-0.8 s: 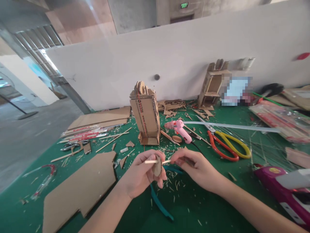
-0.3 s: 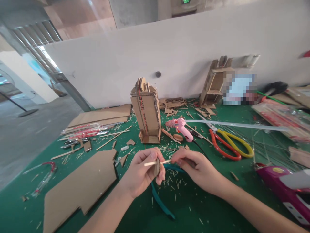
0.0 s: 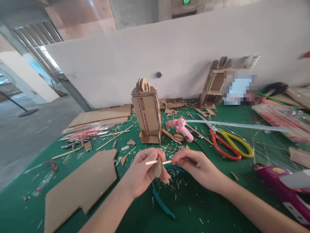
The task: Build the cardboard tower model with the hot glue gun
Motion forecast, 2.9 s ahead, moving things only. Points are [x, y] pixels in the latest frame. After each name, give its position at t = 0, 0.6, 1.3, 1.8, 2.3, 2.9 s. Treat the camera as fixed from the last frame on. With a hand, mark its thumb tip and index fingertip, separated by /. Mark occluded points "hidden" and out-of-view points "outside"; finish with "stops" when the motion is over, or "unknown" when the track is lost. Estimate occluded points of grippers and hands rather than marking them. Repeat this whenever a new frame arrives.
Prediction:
wooden stick with cardboard disc: [159, 164] [162, 161] [166, 134] [161, 139] [159, 145] [161, 145]
left hand: [157, 149]/[165, 161] [156, 147]/[162, 157] [139, 137]/[137, 130] [145, 143]/[145, 136] [144, 145]/[141, 131] [151, 149]/[156, 148]
right hand: [177, 159]/[172, 163] [180, 157]/[174, 160] [181, 147]/[177, 146] [182, 150]/[177, 149] [180, 151]/[176, 150] [180, 150]/[176, 147]

